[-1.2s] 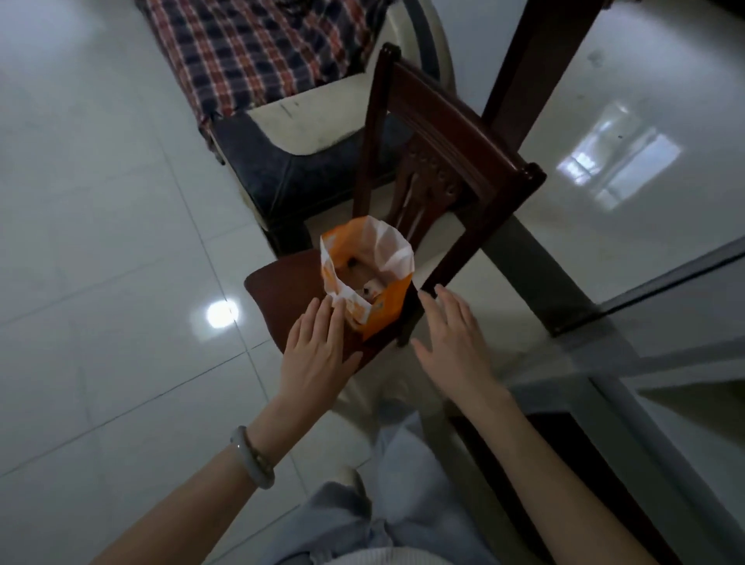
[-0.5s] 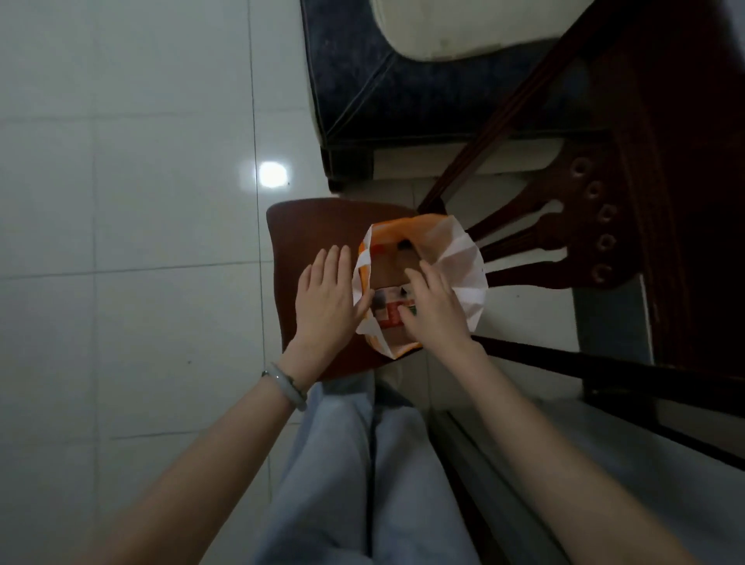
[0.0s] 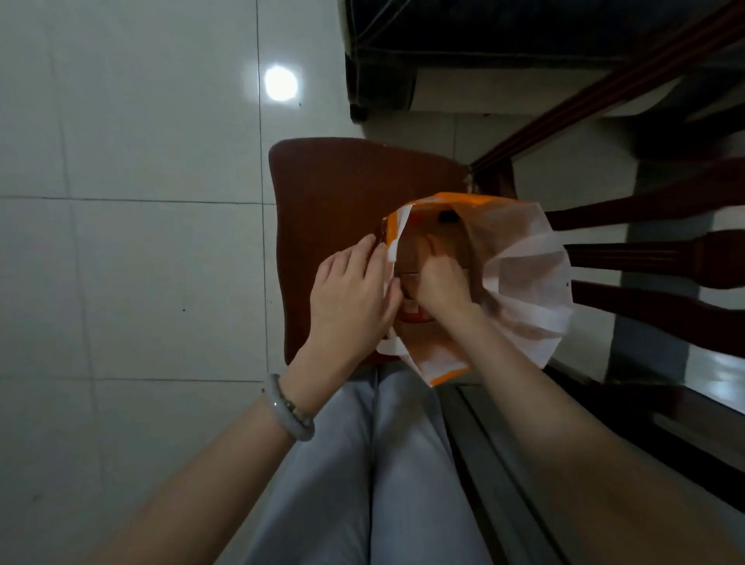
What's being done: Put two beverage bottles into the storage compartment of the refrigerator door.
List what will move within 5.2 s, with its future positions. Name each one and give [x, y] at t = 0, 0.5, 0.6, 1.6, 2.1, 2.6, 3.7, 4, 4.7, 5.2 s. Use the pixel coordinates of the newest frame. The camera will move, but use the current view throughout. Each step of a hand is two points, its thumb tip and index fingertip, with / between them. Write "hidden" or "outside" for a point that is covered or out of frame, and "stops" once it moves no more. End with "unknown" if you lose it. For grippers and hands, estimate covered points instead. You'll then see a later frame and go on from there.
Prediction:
red-capped water bottle: [413, 301] [412, 296] [412, 297] [661, 284] [657, 265] [625, 255] outside outside outside outside
green-capped water bottle: [458, 275] [458, 275] [458, 275] [458, 275] [462, 274] [443, 274] [679, 496] outside outside outside
left hand: [393, 275]/[378, 247] [388, 269]/[377, 250] [384, 269]/[373, 251] [517, 290]/[510, 242] [475, 265]/[448, 258] [461, 259]/[428, 257] unknown
right hand: [408, 266]/[419, 247] [393, 258]/[426, 229] [388, 262]/[416, 233] [635, 280]/[731, 196] [636, 270]/[721, 177] [617, 259]/[701, 170] unknown

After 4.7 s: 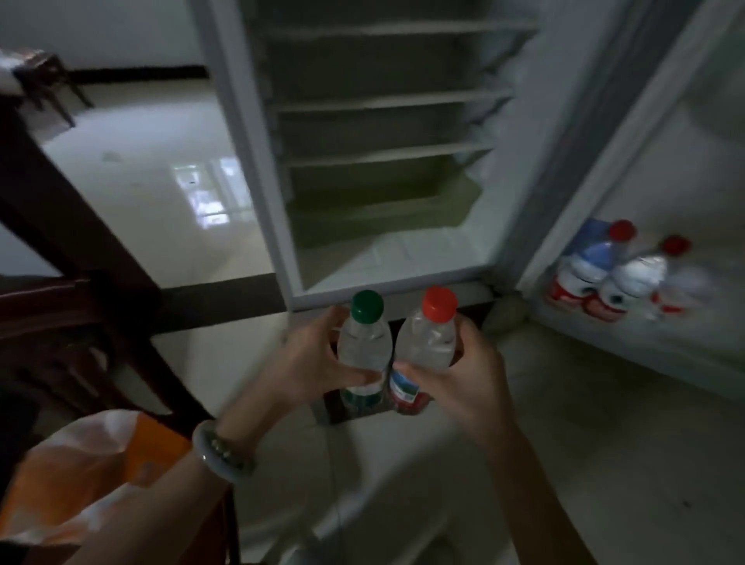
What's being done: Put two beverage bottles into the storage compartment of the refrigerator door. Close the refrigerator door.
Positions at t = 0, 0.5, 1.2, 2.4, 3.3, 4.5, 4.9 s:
red-capped water bottle: [423, 352] [684, 387] outside [695, 335] [695, 335] hidden hidden
green-capped water bottle: [364, 352] [605, 349] [724, 316] [647, 314] [647, 314] hidden hidden
refrigerator door: [669, 198] [669, 198] [669, 198] [669, 198] [669, 198] [593, 266] [510, 194]
left hand: [381, 378]/[366, 315] [690, 381]/[665, 317] outside outside outside outside outside
right hand: [396, 372]/[422, 322] [738, 390]/outside outside outside outside outside outside

